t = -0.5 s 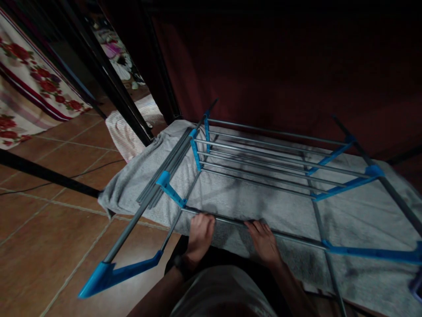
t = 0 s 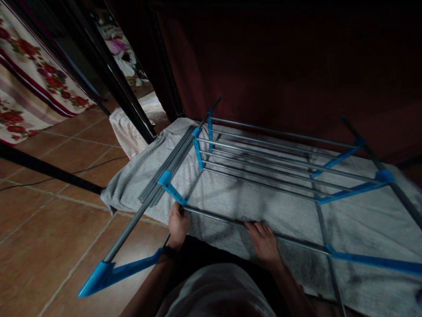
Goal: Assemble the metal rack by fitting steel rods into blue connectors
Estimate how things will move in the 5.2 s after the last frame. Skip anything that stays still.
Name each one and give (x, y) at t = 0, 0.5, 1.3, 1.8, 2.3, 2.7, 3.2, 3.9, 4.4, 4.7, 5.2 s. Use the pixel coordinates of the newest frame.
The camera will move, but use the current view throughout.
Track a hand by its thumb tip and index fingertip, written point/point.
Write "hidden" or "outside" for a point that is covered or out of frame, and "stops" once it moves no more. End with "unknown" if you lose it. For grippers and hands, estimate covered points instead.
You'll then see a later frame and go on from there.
metal rack frame with blue connectors: (255, 196) (255, 196) (254, 194) (254, 195) (254, 195) (253, 195) (254, 196) (254, 196) (252, 190) stops
left hand: (185, 210)/(185, 203) (185, 210)/(186, 202) (183, 209)/(186, 202) (184, 207)/(185, 202) (184, 208)/(186, 204) (183, 208)/(184, 203) (183, 207)/(183, 204) (184, 208)/(185, 205) (186, 207)/(186, 205) (188, 204)/(186, 208) (188, 201)/(186, 206)
right hand: (255, 234)/(245, 225) (216, 224)/(207, 213) (191, 210)/(187, 209) (191, 209)/(188, 207) (191, 209)/(188, 208) (197, 212)/(196, 209) (208, 216)/(208, 216) (208, 215)/(209, 215) (263, 235)/(257, 227) (343, 275)/(349, 272) (330, 259)/(335, 252)

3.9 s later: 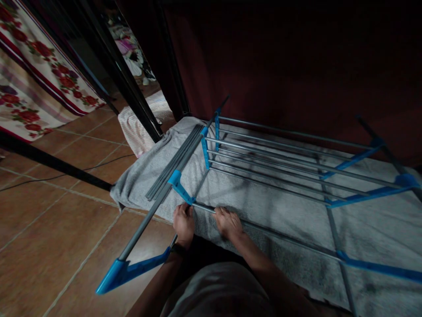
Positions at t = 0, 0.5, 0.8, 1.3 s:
steel rod: (258, 227) (254, 225) (252, 221) (252, 221)
right hand: (214, 215)/(214, 215) (270, 238)/(264, 229) (356, 283)/(362, 280) (341, 266)/(347, 258)

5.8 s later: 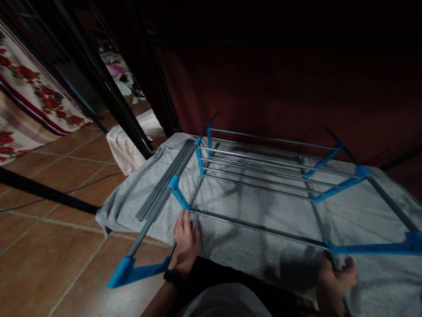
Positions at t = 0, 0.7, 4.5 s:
left hand: (195, 226)/(186, 212) (186, 268)/(195, 266) (167, 301)/(172, 299)

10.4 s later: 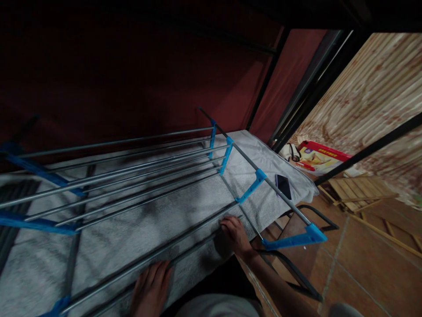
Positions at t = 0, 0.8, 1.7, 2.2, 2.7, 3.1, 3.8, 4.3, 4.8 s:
steel rod: (178, 258) (172, 264) (166, 269) (170, 265) (170, 265) (170, 265) (170, 265) (170, 265) (166, 264)
left hand: (160, 280)/(172, 270) (159, 282)/(164, 269) (113, 304)/(116, 301) outside (32, 308)/(37, 309) (39, 295)/(45, 297) (42, 296)/(41, 300) outside (164, 272)/(169, 260)
right hand: (224, 228)/(220, 225) (246, 211)/(249, 207) (243, 204)/(245, 201) (244, 197)/(244, 194) unknown

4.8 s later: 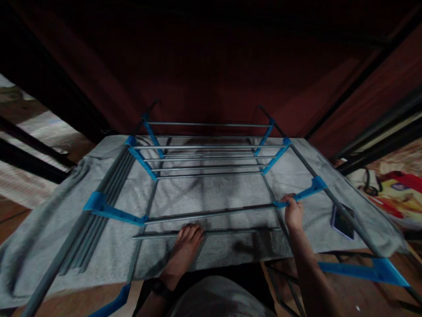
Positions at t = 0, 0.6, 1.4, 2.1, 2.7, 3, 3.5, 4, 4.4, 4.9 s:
steel rod: (210, 232) (212, 225) (212, 224) (215, 224) (220, 221) (214, 225) (215, 223) (216, 220) (214, 217) (211, 215)
left hand: (201, 238)/(206, 231) (201, 234)/(204, 230) (205, 233)/(205, 228) (206, 233)/(207, 226) (210, 231)/(210, 223) (207, 232)/(208, 226) (208, 230)/(209, 224) (208, 226)/(209, 220) (209, 224)/(209, 217) (208, 222)/(209, 215)
right hand: (288, 196)/(288, 200) (289, 201)/(289, 197) (275, 214)/(273, 217) (281, 206)/(278, 205) (289, 200)/(287, 199) (280, 206)/(277, 205) (279, 204)/(276, 203) unknown

